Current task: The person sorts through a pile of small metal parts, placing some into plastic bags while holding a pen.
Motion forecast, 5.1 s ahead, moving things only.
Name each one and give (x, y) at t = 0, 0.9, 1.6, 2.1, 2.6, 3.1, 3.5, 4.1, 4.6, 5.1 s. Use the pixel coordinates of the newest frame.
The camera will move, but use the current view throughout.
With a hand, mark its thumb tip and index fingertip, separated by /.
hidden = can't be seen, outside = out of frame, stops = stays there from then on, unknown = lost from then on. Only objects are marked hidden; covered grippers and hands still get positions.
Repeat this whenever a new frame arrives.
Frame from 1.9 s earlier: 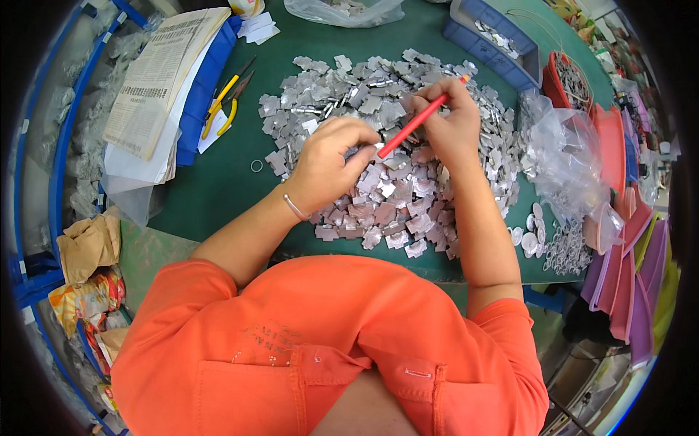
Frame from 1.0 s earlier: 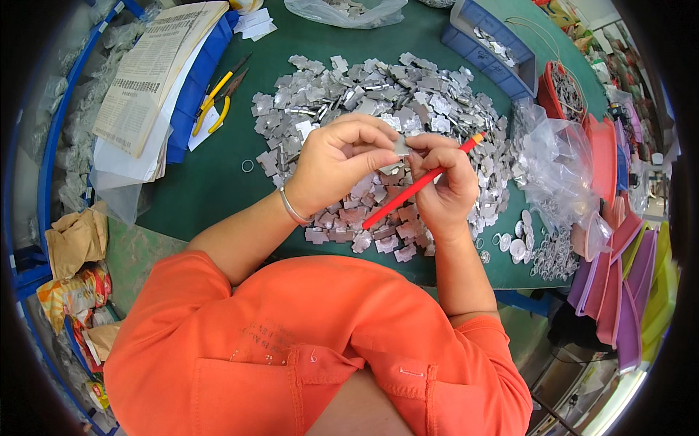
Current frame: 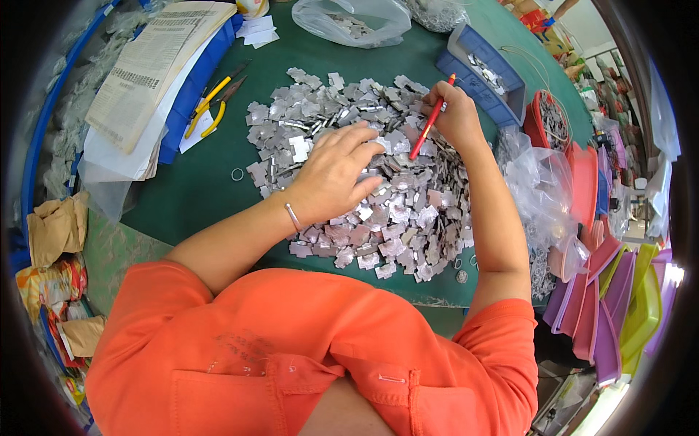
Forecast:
red pen: (433, 117) (500, 94) (440, 132) (515, 84) (421, 152) (423, 214) (433, 115) (430, 106) (465, 145) (435, 190)
left hand: (375, 180)/(381, 149) (374, 180)/(380, 150) (380, 181)/(384, 152) (375, 182)/(379, 152) (371, 180)/(377, 132) (370, 181)/(378, 137) (373, 182)/(380, 140) (373, 184)/(380, 141) (375, 168)/(380, 131) (407, 149)/(405, 140)
right hand: (428, 107)/(436, 101) (486, 90)/(491, 91) (439, 125)/(449, 120) (498, 82)/(506, 83) (407, 142)/(417, 127) (413, 186)/(417, 175) (426, 108)/(438, 104) (426, 102)/(437, 98) (437, 122)/(461, 120) (418, 158)/(446, 164)

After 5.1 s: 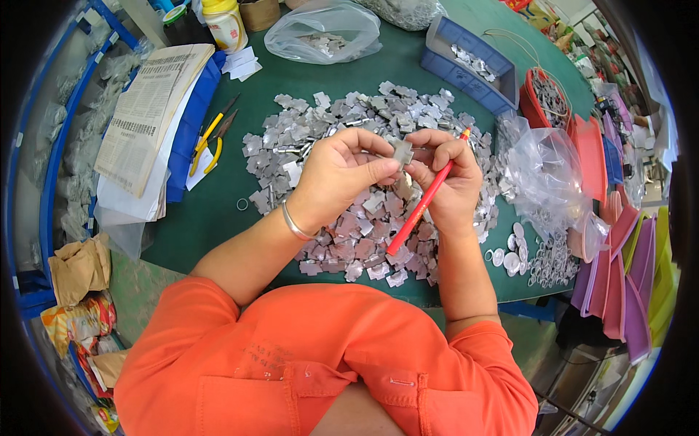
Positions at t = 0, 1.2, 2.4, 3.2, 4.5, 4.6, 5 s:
red pen: (428, 194) (426, 246) (421, 240) (426, 242) (411, 172) (406, 170) (412, 147)
small flat metal part: (403, 153) (403, 201) (407, 197) (402, 196) hidden hidden hidden
left hand: (392, 159)/(390, 150) (391, 185)/(396, 195) (392, 197)/(392, 190) (381, 198)/(383, 186) (372, 191)/(378, 185) (368, 188)/(374, 182) (361, 174)/(365, 164)
right hand: (407, 165)/(436, 166) (413, 211)/(436, 225) (414, 205)/(433, 217) (413, 208)/(434, 211) (411, 159)/(429, 158) (406, 158)/(424, 157) (416, 136)/(428, 134)

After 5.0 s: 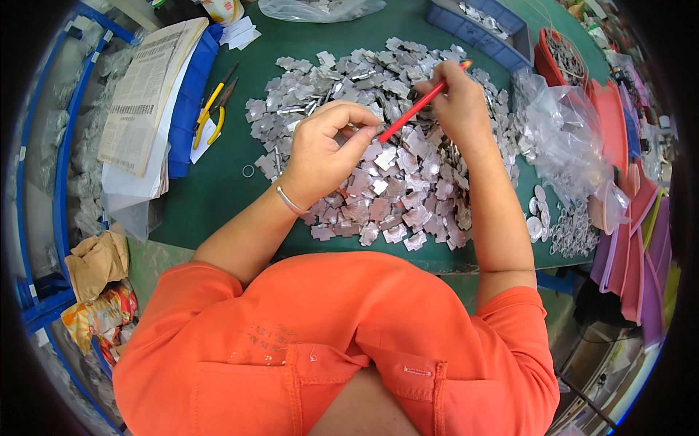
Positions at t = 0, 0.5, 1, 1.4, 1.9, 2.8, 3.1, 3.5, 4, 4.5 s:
red pen: (424, 101) (424, 185) (430, 197) (434, 201) (431, 207) (568, 138) (428, 175) (433, 207) (432, 206) (434, 212)
small flat metal part: hidden (395, 137) (409, 155) (412, 153) (408, 160) hidden hidden hidden hidden hidden
left hand: (370, 129)/(374, 118) (383, 131)/(380, 116) (390, 150)/(390, 147) (392, 156)/(390, 145) (389, 155)/(393, 147) (378, 138)/(384, 136) (377, 138)/(380, 131) (398, 167)/(404, 150) (401, 173)/(403, 162) (401, 169)/(400, 155)
right hand: (428, 90)/(440, 87) (407, 150)/(436, 153) (421, 161)/(445, 170) (422, 164)/(451, 170) (417, 172)/(446, 184) (578, 129)/(582, 138) (422, 154)/(442, 148) (418, 169)/(442, 177) (424, 172)/(446, 185) (423, 175)/(451, 181)

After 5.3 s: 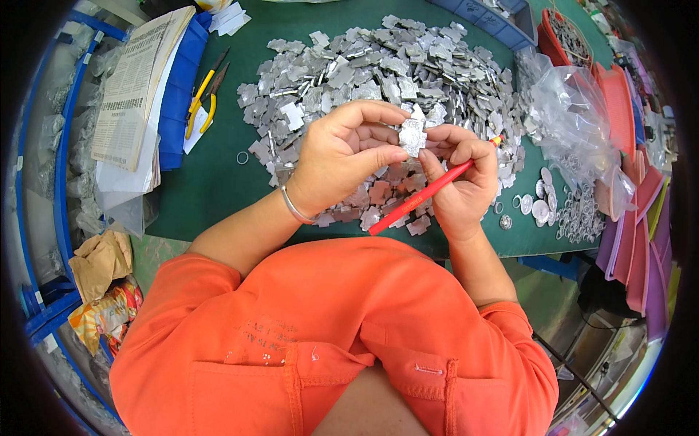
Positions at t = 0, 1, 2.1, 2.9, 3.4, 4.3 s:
red pen: (435, 186) (427, 101) (433, 179) (436, 185) (438, 183) (573, 104)
left hand: (399, 153)/(401, 118) (372, 123)/(373, 109) (392, 145)/(398, 132) (396, 136)/(392, 128) (393, 143)/(395, 123) (358, 124)/(362, 113)
right hand: (419, 155)/(451, 156) (422, 94)/(441, 86) (413, 147)/(444, 149) (418, 149)/(447, 159) (430, 144)/(456, 153) (580, 87)/(585, 102)

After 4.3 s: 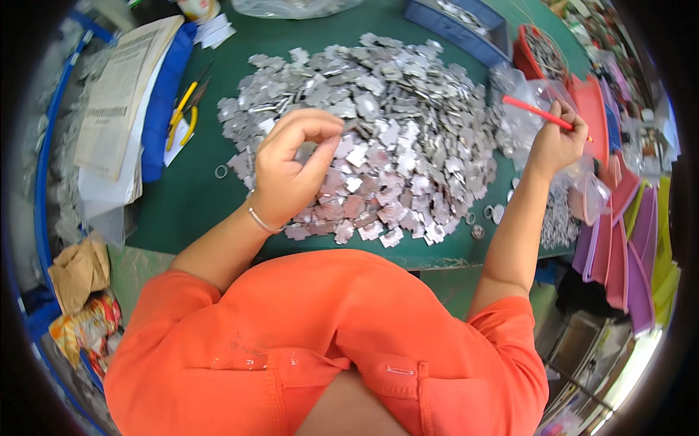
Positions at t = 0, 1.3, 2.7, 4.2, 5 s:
red pen: (544, 116) (398, 182) (445, 49) (403, 190) (405, 194)
left hand: (332, 141)/(335, 130) (357, 147)/(355, 120) (316, 119)/(313, 106) (355, 143)/(358, 129) (357, 142)/(358, 130)
right hand: (552, 98)/(557, 113) (387, 150)/(416, 148) (439, 43)/(449, 40) (386, 152)/(414, 167) (392, 156)/(418, 171)

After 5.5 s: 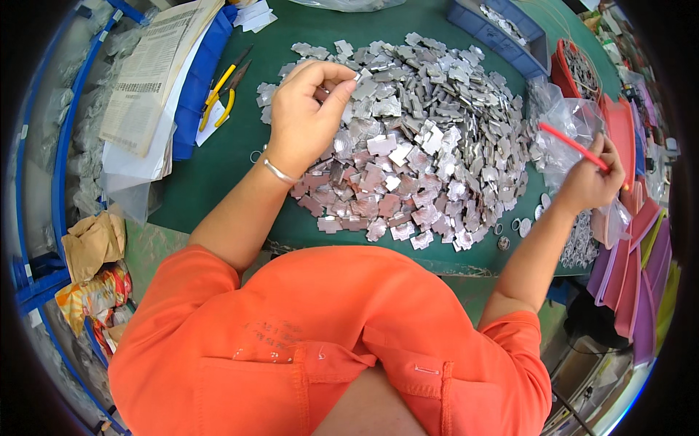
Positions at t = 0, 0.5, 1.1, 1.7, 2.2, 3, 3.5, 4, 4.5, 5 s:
red pen: (581, 152) (469, 167) (439, 190) (435, 191) (444, 196) (538, 151) (493, 155) (435, 175) (432, 181) (439, 189)
small flat metal part: hidden hidden hidden hidden hidden hidden (380, 106) (417, 132) (421, 141) (421, 141)
left hand: (351, 84)/(346, 77) (374, 96)/(370, 89) (407, 137)/(407, 130) (407, 145)/(405, 129) (399, 134)/(405, 129) (343, 100)/(348, 93) (377, 109)/(371, 94) (401, 140)/(401, 112) (405, 147)/(406, 135) (400, 146)/(403, 129)
right hand: (597, 135)/(597, 150) (471, 127)/(485, 135) (427, 155)/(451, 166) (424, 153)/(450, 163) (443, 145)/(464, 152) (567, 124)/(572, 151) (505, 124)/(514, 136) (421, 141)/(446, 142) (435, 144)/(450, 152) (434, 152)/(464, 156)

